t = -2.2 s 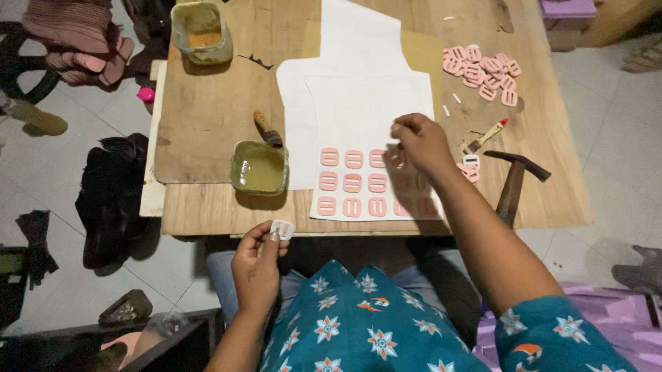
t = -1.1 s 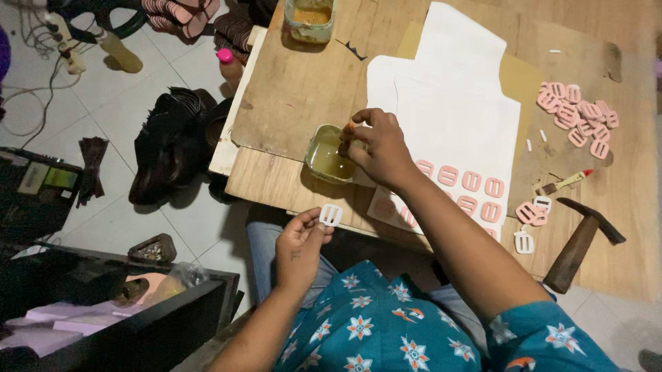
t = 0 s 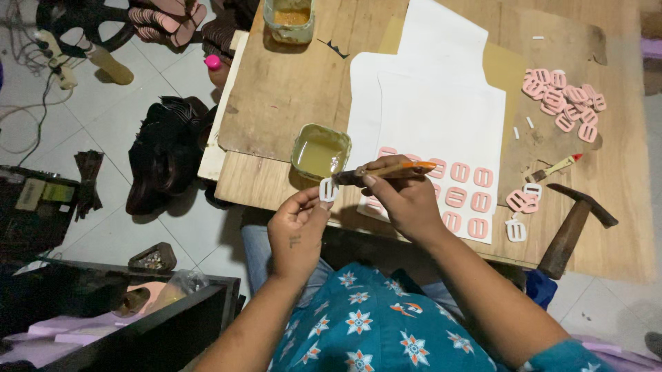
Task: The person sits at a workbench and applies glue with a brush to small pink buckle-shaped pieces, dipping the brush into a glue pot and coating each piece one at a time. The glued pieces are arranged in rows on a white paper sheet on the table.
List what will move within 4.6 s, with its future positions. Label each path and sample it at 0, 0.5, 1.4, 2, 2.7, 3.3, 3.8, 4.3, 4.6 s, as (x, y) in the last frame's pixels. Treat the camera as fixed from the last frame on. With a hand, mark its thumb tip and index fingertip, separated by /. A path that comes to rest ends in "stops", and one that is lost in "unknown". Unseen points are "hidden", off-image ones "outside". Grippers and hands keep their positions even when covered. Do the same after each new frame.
orange-handled glue brush: (385, 172) (372, 206) (388, 194) (382, 201) (382, 211) (452, 205) (523, 206) (503, 224) (483, 224)
pink buckle with white back: (328, 189) (329, 188) (334, 189) (342, 202) (349, 199) (376, 197) (376, 186) stops
pink buckle with white back: (516, 231) (516, 231) (516, 231) (516, 231) (516, 231) (516, 231) (505, 231) (474, 223) (397, 217)
left hand: (325, 203)/(323, 190) (321, 200)/(321, 190) (322, 199)/(324, 190) (329, 203)/(331, 197) (335, 203)/(334, 196) (364, 202)/(363, 196) (355, 200)/(357, 192) (388, 224)/(388, 214) (391, 222)/(395, 208)
right hand: (370, 179)/(367, 172) (359, 216)/(354, 203) (373, 204)/(374, 191) (372, 212)/(370, 203) (371, 224)/(368, 212) (445, 206)/(438, 205) (519, 213)/(527, 209) (480, 226)/(483, 219) (433, 220)/(428, 210)

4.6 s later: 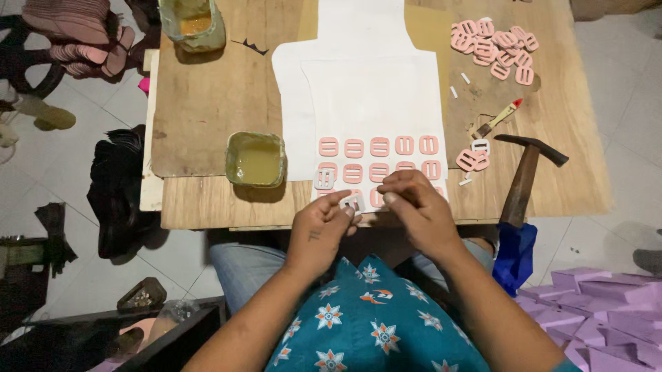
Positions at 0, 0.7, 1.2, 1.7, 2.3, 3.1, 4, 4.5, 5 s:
orange-handled glue brush: (441, 191) (384, 204) (379, 215) (383, 219) (474, 176) (475, 159) (391, 198) (377, 224) (378, 224)
pink buckle with white back: (351, 205) (340, 201) (338, 205) (337, 198) (344, 196) (329, 196) stops
pink buckle with white back: (468, 160) (468, 160) (468, 160) (468, 160) (468, 160) hidden (339, 198) stops
left hand: (350, 209)/(353, 195) (332, 211)/(338, 196) (330, 212)/(335, 203) (326, 204)/(333, 196) (338, 200)/(336, 195) (319, 206)/(314, 195) (334, 208)/(338, 199) (329, 207)/(337, 201) (325, 206)/(332, 202)
right hand: (387, 199)/(382, 190) (378, 211)/(373, 201) (373, 225)/(370, 215) (376, 224)/(373, 214) (459, 182)/(457, 176) (465, 161)/(474, 151) (392, 199)/(386, 192) (375, 235)/(368, 223) (375, 237)/(373, 223)

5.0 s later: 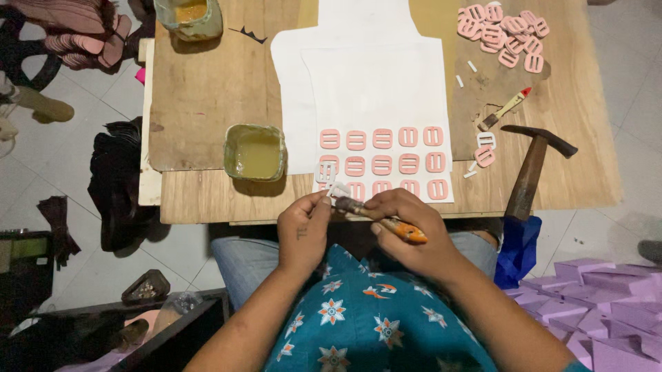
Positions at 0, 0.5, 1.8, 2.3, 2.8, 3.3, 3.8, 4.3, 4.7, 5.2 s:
orange-handled glue brush: (381, 218) (386, 222) (419, 162) (477, 155) (425, 207) (381, 218) (382, 227) (378, 234) (393, 206) (423, 175)
pink buckle with white back: (339, 193) (334, 192) (365, 175) stops
pink buckle with white back: (485, 156) (485, 156) (485, 156) (461, 162) (337, 200) (335, 202) (337, 200) (338, 196) (363, 216) (393, 183)
left hand: (327, 200)/(333, 196) (319, 196)/(327, 193) (314, 207)/(320, 200) (332, 208)/(341, 207) (329, 203)/(338, 195) (334, 208)/(343, 194) (330, 206)/(337, 196) (329, 201)/(338, 190) (352, 218)/(361, 212) (346, 215)/(347, 209)
right hand: (378, 231)/(375, 218) (383, 234)/(379, 220) (413, 173)/(419, 158) (454, 158)/(467, 156) (398, 204)/(385, 190) (367, 227)/(364, 209) (373, 240)/(364, 224) (365, 240)/(365, 226) (374, 218)/(373, 208) (415, 184)/(415, 170)

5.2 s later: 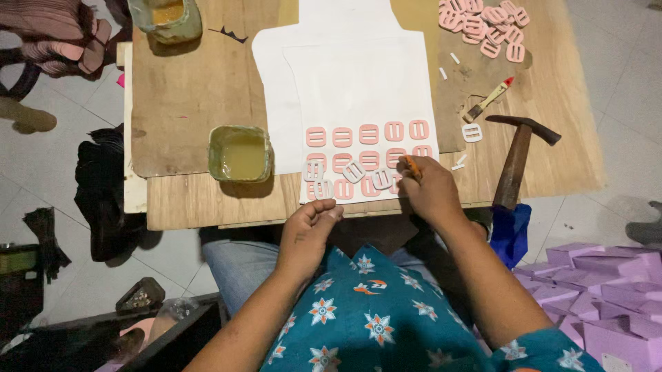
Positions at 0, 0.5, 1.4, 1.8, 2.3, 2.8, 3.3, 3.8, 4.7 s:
orange-handled glue brush: (412, 168) (480, 126) (386, 192) (375, 211) (372, 221) (389, 197) (379, 198) (431, 166) (462, 155)
pink buckle with white back: (472, 132) (470, 129) (333, 200) (330, 202) (322, 194) (329, 196) (355, 207) (413, 174) (422, 167)
left hand: (336, 212)/(338, 206) (337, 214)/(338, 207) (331, 209)/(338, 199) (332, 211)/(343, 205) (315, 201)/(327, 193) (320, 203)/(330, 197) (345, 212)/(354, 207) (290, 188)/(288, 192) (299, 186)/(288, 199)
right hand: (405, 178)/(404, 164) (469, 135)/(484, 129) (381, 192)/(372, 186) (366, 219)/(361, 205) (361, 231)/(358, 217) (377, 202)/(377, 192) (373, 211)/(368, 196) (420, 174)/(423, 162) (458, 155)/(473, 144)

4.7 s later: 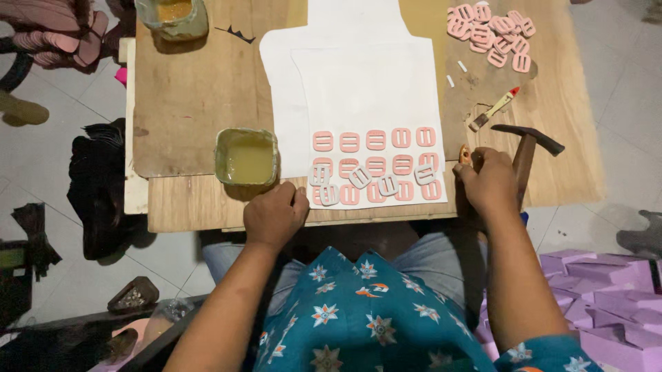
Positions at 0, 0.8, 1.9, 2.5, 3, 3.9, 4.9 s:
orange-handled glue brush: (465, 163) (432, 146) stops
pink buckle with white back: (388, 186) (387, 182) (324, 115) stops
right hand: (461, 162)/(476, 152) (399, 187)/(396, 175) (337, 108)/(344, 113) (336, 110)/(343, 113) (335, 110)/(343, 112) (330, 118)/(331, 109) (328, 208)/(331, 195)

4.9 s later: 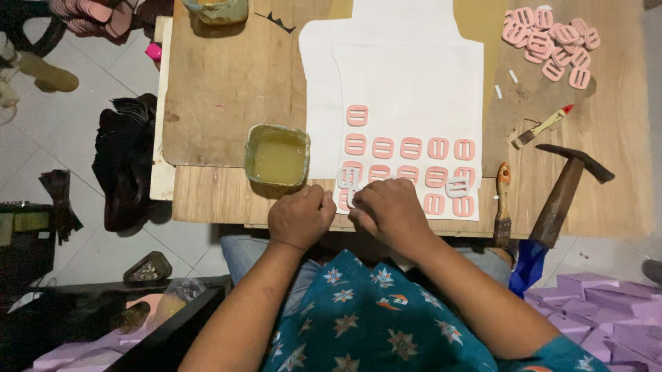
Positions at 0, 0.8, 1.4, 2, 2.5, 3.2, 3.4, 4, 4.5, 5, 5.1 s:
pink buckle with white back: (353, 199) (349, 205) (364, 186) (396, 164) (398, 127) (386, 119) stops
right hand: (351, 214)/(356, 201) (355, 220)/(356, 202) (374, 187)/(376, 180) (398, 165)/(405, 158) (408, 131)/(421, 121) (393, 121)/(410, 111) (394, 121)/(409, 113) (394, 121)/(410, 113) (393, 121)/(410, 112) (392, 124)/(408, 117) (392, 123)/(407, 119)

